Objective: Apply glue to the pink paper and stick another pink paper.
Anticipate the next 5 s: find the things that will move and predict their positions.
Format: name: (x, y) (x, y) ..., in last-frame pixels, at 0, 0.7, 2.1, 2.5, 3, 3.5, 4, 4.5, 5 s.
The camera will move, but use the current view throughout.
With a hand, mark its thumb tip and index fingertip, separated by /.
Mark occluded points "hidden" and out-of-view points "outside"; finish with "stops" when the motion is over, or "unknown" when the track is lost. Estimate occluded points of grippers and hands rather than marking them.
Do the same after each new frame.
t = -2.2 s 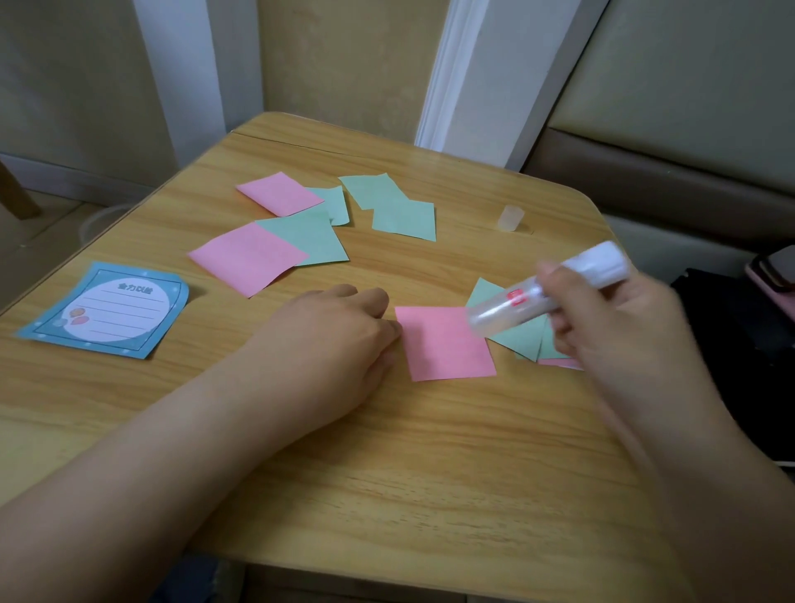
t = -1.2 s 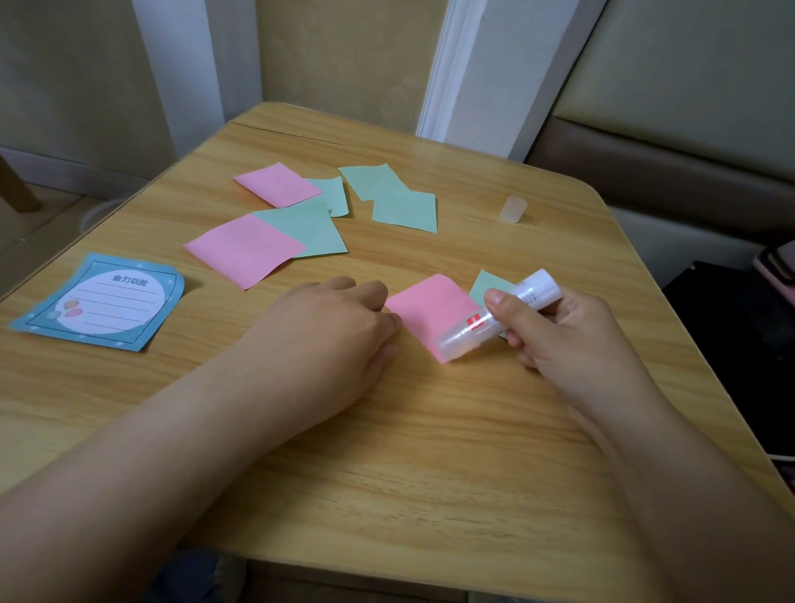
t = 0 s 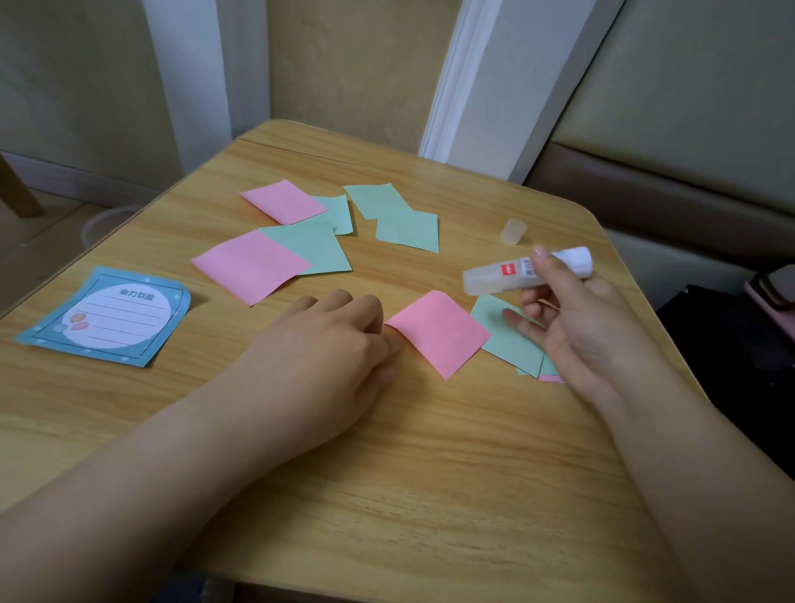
white glue stick: (527, 271) (503, 305) (465, 346) (505, 344) (504, 295) (429, 229) (414, 238) stops
pink paper square: (439, 333) (418, 355) (417, 351) (414, 352) (421, 350) (414, 351) stops
pink paper square: (251, 266) (251, 266) (251, 266) (251, 266) (251, 266) (278, 262) (282, 259) (248, 204) (314, 209)
left hand: (393, 363)/(385, 357) (350, 383)/(348, 388) (370, 397)/(361, 415) (371, 396)/(364, 413) (408, 373)/(400, 369) (293, 284)/(259, 238) (280, 258)/(262, 246) (236, 209)/(228, 230) (252, 196)/(267, 212)
right hand: (524, 247)/(514, 265) (503, 273)/(496, 298) (460, 316)/(462, 342) (497, 314)/(497, 344) (502, 287)/(486, 289) (405, 242)/(420, 214) (392, 254)/(401, 231) (389, 257)/(392, 239) (395, 273)/(412, 237)

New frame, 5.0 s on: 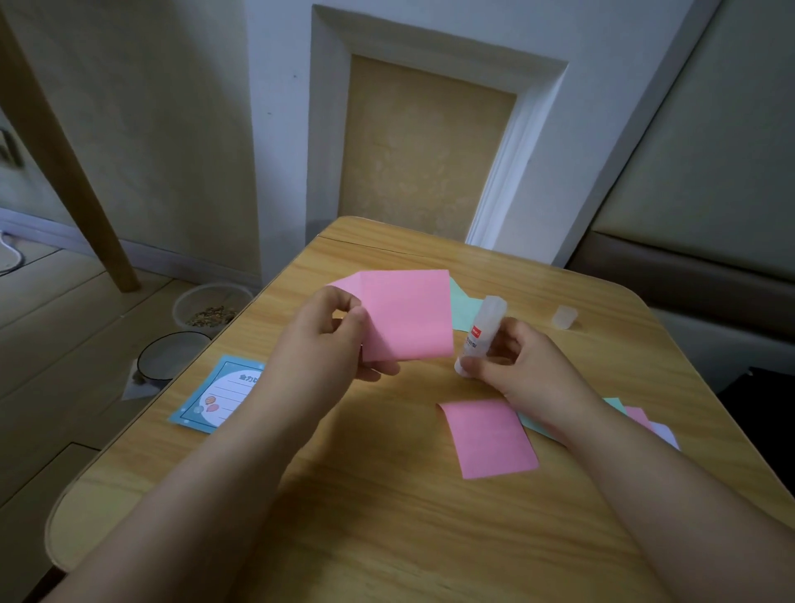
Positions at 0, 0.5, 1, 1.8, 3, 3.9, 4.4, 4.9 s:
pink paper square: (406, 315) (531, 425) (533, 378) (539, 441) (525, 460) (516, 469) stops
left hand: (355, 304)/(367, 317) (473, 407)/(479, 416) (446, 415)/(449, 398) (463, 521)/(457, 498) (458, 562)/(445, 485) (473, 548)/(459, 463) (482, 558)/(466, 473) (480, 574)/(481, 488)
right hand: (464, 363)/(477, 329) (556, 423)/(558, 455) (547, 395)/(549, 411) (562, 465)/(572, 486) (561, 483)/(567, 501) (550, 485)/(542, 493) (549, 487)/(538, 487) (542, 485)/(545, 497)

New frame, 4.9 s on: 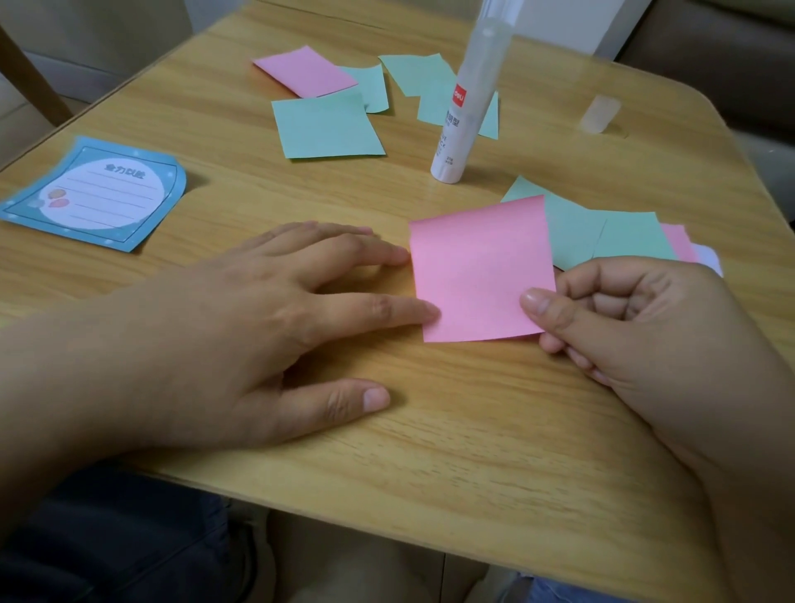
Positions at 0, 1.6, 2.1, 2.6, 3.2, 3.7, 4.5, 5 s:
pink paper square: (483, 270) (472, 281) (471, 282) (470, 286) (456, 288) (465, 280) (505, 265) (553, 226)
right hand: (525, 295)/(529, 316) (521, 307)/(531, 326) (523, 308)/(533, 327) (515, 316)/(539, 313) (489, 298)/(389, 237) (465, 275)/(453, 195) (488, 259)/(512, 138) (613, 162)/(545, 197)

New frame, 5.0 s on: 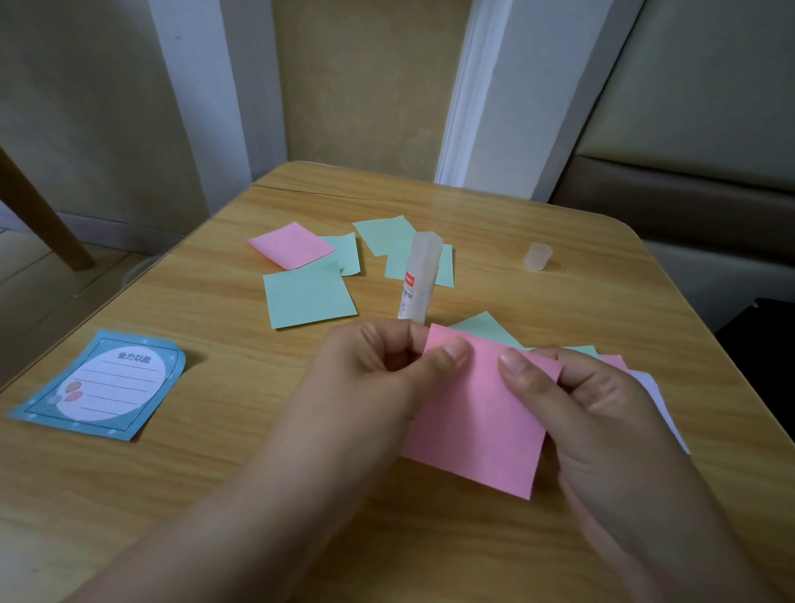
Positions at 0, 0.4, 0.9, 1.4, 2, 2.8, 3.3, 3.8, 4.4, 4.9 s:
pink paper square: (481, 412) (482, 417) (484, 420) (488, 422) (491, 421) (492, 411) (498, 419) (488, 385) (486, 490) (469, 491)
left hand: (480, 339)/(481, 363) (469, 349)/(487, 370) (469, 348)/(480, 359) (486, 341)/(482, 368) (465, 359)/(483, 375) (459, 352)/(473, 366) (484, 374)/(486, 392) (450, 348)/(464, 365) (450, 546)/(423, 511) (432, 566)/(415, 494)
right hand: (512, 372)/(476, 379) (504, 377)/(475, 388) (507, 373)/(479, 381) (507, 377)/(481, 380) (509, 371)/(483, 375) (532, 354)/(509, 369) (516, 369)/(497, 379) (512, 372)/(503, 389) (471, 435)/(505, 432) (492, 472)/(450, 437)

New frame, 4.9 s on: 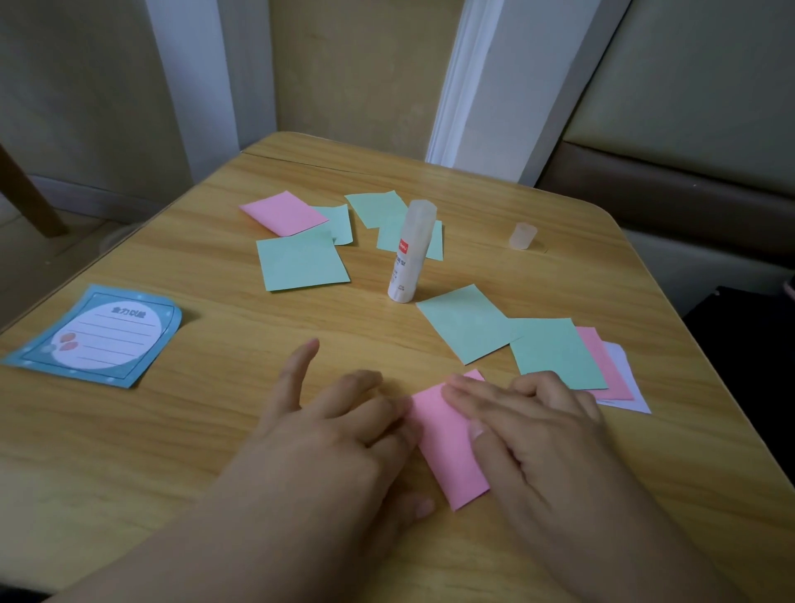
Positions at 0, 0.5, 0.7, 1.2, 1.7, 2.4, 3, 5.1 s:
pink paper square: (453, 439) (456, 438) (460, 439) (462, 437) (419, 387) (423, 380) (424, 382) (375, 567)
left hand: (419, 500)/(403, 444) (421, 503)/(401, 444) (419, 502)/(398, 447) (418, 498)/(390, 452) (409, 423)/(386, 376) (393, 429)/(362, 405) (397, 431)/(363, 404) (349, 439)/(376, 444)
right hand: (475, 420)/(437, 392) (464, 436)/(418, 404) (498, 413)/(453, 387) (498, 428)/(445, 386) (445, 364)/(410, 344) (458, 369)/(417, 357) (469, 385)/(423, 378) unknown

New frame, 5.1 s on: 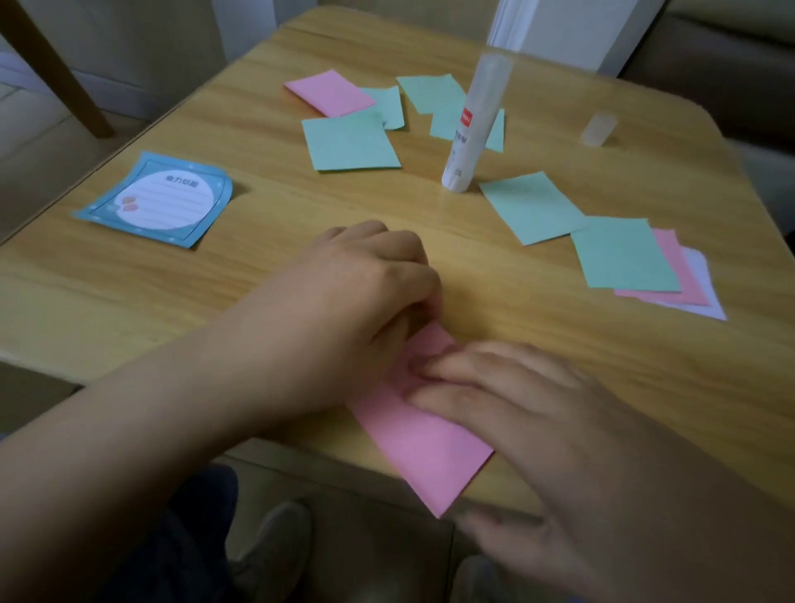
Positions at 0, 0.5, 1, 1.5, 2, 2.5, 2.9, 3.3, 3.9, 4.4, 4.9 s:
pink paper square: (425, 420) (519, 340) (509, 319) (513, 324) (509, 321) (510, 320) (508, 311) (499, 287) (496, 288) (497, 288) (499, 271)

